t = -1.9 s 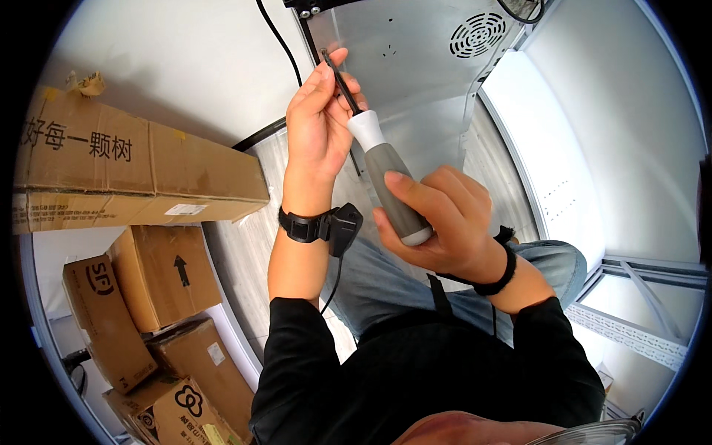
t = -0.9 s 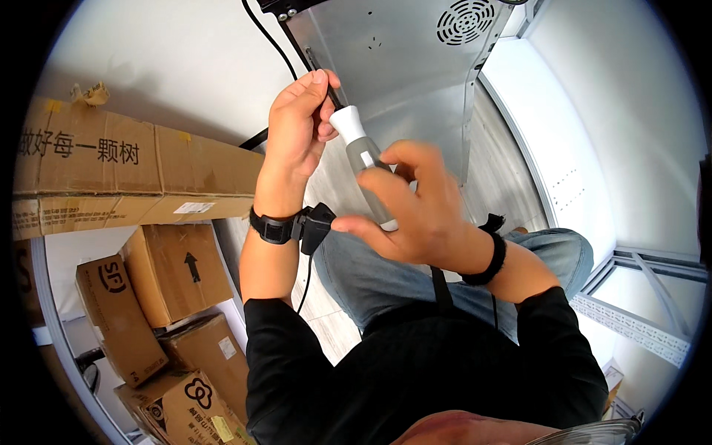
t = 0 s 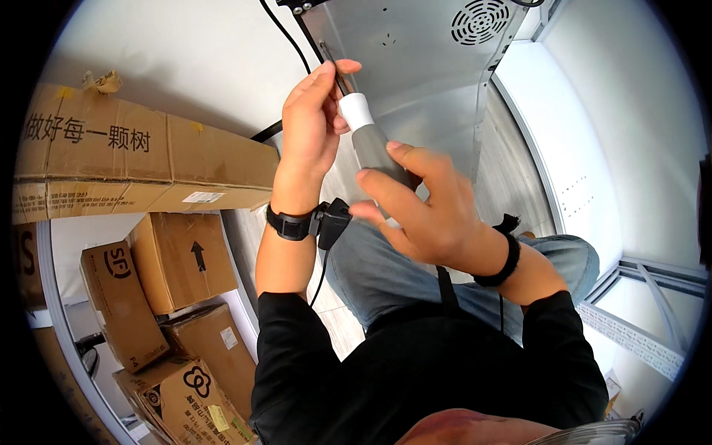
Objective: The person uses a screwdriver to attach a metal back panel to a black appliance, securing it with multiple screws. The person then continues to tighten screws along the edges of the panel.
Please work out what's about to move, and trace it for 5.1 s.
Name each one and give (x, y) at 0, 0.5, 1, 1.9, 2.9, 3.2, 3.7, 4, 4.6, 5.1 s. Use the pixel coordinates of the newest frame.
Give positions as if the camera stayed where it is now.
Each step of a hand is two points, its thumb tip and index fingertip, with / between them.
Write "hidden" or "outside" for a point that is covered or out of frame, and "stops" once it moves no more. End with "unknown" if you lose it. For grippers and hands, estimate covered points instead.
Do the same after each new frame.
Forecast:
gray and white screwdriver: (363, 125) (366, 125) (367, 128) (363, 131) (375, 127) (384, 125) (470, 133) (566, 138) (606, 192) (596, 210)
left hand: (328, 67)/(350, 79) (331, 62)/(348, 74) (330, 61)/(347, 71) (323, 61)/(342, 65) (331, 54)/(346, 63) (333, 55)/(345, 46) (407, 71)/(416, 75) (522, 93)/(523, 99) (577, 180)/(574, 174) (576, 179)/(574, 175)
right hand: (372, 202)/(372, 181) (385, 197)/(368, 185) (395, 188)/(369, 176) (373, 198)/(364, 176) (397, 189)/(394, 170) (407, 196)/(415, 182) (490, 180)/(505, 159) (572, 150)/(575, 137) (609, 196)/(605, 195) (599, 213)/(595, 213)

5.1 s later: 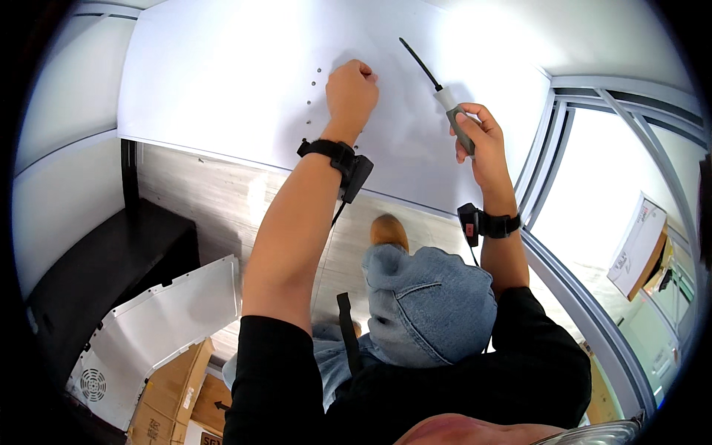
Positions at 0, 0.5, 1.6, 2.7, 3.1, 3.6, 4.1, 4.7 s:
gray and white screwdriver: (451, 107) (320, 137) (117, 356) (116, 367) (113, 375) (114, 375) (115, 378) (115, 384)
small metal screw: hidden (198, 150) (106, 354) (80, 350) (85, 368) stops
left hand: (375, 77)/(366, 73) (196, 150)/(201, 144) (105, 341)/(101, 338) (82, 341)/(78, 329) (87, 353)/(86, 343) (86, 352)/(93, 348) (87, 355)/(96, 354) (88, 360)/(97, 361)
right hand: (459, 115)/(455, 110) (339, 144)/(330, 126) (134, 386)/(102, 375) (144, 393)/(128, 404) (140, 394)/(128, 408) (146, 397)/(134, 404) (154, 396)/(126, 406) (150, 402)/(128, 412)

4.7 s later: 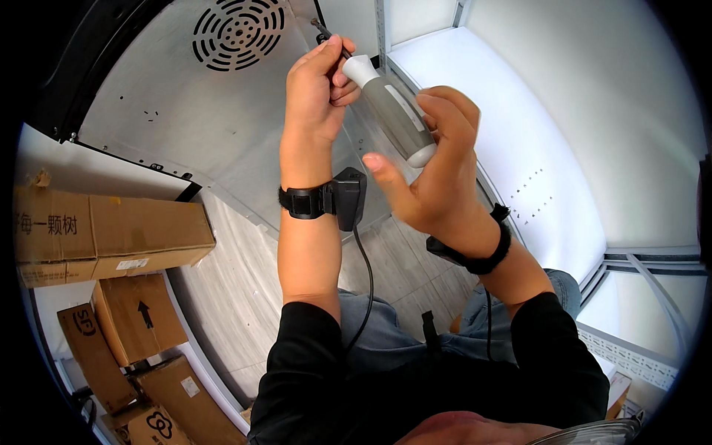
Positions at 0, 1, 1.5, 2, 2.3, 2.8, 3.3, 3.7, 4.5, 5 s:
gray and white screwdriver: (368, 80) (373, 81) (371, 82) (406, 93) (477, 138) (542, 216) (543, 230) (529, 205) (411, 207) (387, 221)
small metal screw: hidden hidden hidden hidden hidden hidden hidden hidden (321, 173) (290, 200)
left hand: (334, 34)/(349, 53) (331, 34)/(353, 41) (322, 42)/(339, 28) (345, 42)/(354, 32) (442, 84)/(445, 79) (535, 176)/(534, 167) (527, 163)/(524, 156) (518, 140)/(516, 140) (312, 174)/(316, 164) (280, 196)/(287, 189)
right hand: (377, 147)/(420, 95) (381, 139)/(422, 89) (381, 138)/(411, 104) (427, 143)/(450, 117) (491, 172)/(502, 157) (541, 226)/(542, 224) (542, 239)/(544, 239) (529, 218)/(534, 213) (428, 218)/(426, 201) (409, 225)/(400, 211)

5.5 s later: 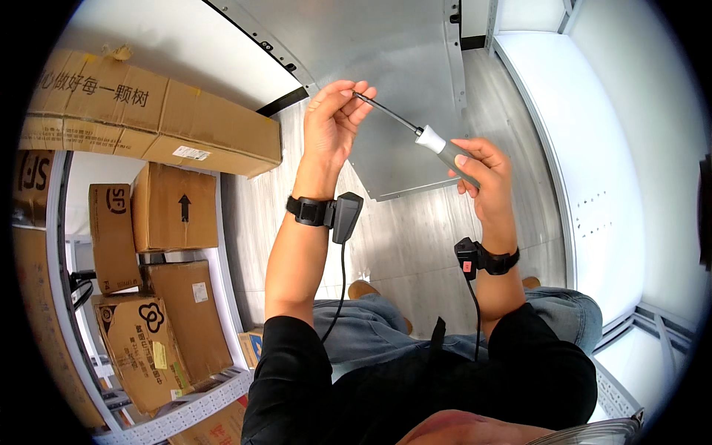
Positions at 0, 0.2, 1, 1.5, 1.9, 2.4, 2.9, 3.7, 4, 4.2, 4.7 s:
gray and white screwdriver: (439, 147) (430, 145) (301, 98) (292, 98) (287, 98) (287, 100) (284, 99) (279, 94) stops
small metal screw: (353, 93) (347, 90) (282, 42) (277, 36) (276, 35) (275, 35) (277, 36) (270, 36) stops
left hand: (345, 91)/(351, 83) (340, 89)/(348, 82) (278, 44)/(288, 43) (276, 42)/(289, 38) (274, 42)/(288, 38) (274, 42)/(285, 38) (271, 43)/(287, 40) (272, 41)/(289, 42) (275, 40)/(286, 45) stops
right hand: (459, 158)/(454, 145) (445, 163)/(446, 146) (294, 136)/(282, 107) (282, 135)/(270, 109) (276, 136)/(262, 111) (278, 139)/(264, 114) (270, 137)/(258, 112) (264, 144)/(260, 115) (259, 143)/(258, 110) (262, 146)/(258, 113) (267, 139)/(256, 110)

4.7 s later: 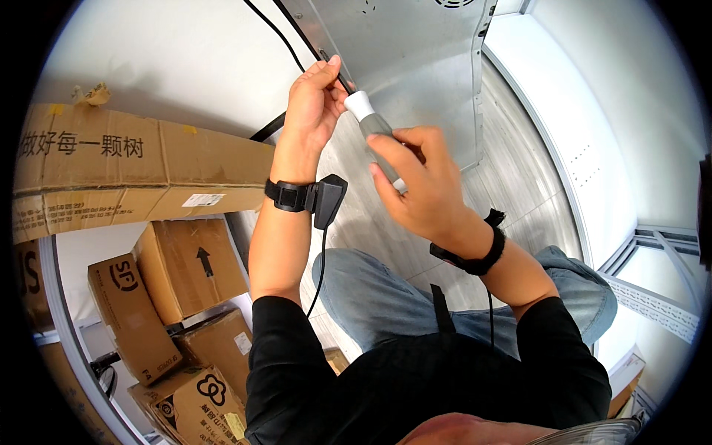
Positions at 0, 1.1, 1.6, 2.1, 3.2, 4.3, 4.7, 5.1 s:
gray and white screwdriver: (366, 116) (366, 119) (450, 137) (613, 150) (608, 188) (600, 159) (586, 128) (557, 94)
small metal screw: hidden hidden hidden hidden hidden (577, 121) (550, 101) (506, 74)
left hand: (329, 59)/(340, 67) (329, 61)/(344, 51) (406, 80)/(413, 84) (574, 129)/(572, 134) (584, 162)/(582, 158) (568, 119)/(570, 119) (540, 101)/(543, 100) (500, 77)/(503, 77)
right hand: (379, 169)/(377, 141) (387, 163)/(394, 130) (465, 166)/(464, 144) (621, 163)/(617, 155) (611, 194)/(608, 192) (606, 163)/(602, 159) (594, 130)/(588, 128) (571, 100)/(566, 95)

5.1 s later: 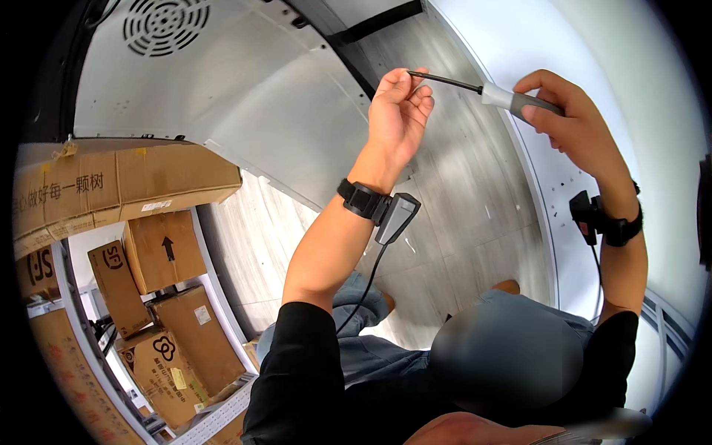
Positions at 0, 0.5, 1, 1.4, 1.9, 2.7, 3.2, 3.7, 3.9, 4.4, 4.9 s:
gray and white screwdriver: (510, 100) (417, 94) (361, 92) (349, 88) (345, 85) (346, 84) (347, 84) (343, 87) (336, 81) (342, 83) (342, 80)
small metal screw: (406, 71) (325, 33) (305, 12) (294, 10) stops
left hand: (406, 76)/(410, 74) (323, 35)/(337, 37) (310, 14)/(317, 16) (298, 16)/(306, 14) (299, 15)/(307, 13) (316, 24)/(332, 24) (320, 20)/(333, 27) (314, 23)/(332, 41) (314, 21)/(331, 41) (316, 20)/(330, 36) (316, 17)/(333, 32)
right hand: (532, 115)/(527, 104) (436, 139)/(444, 102) (366, 147)/(366, 109) (354, 143)/(351, 103) (347, 142)/(348, 103) (345, 145)/(370, 112) (347, 138)/(376, 106) (341, 144)/(369, 111) (334, 149)/(361, 114) (328, 156)/(375, 109) (329, 154)/(387, 121)

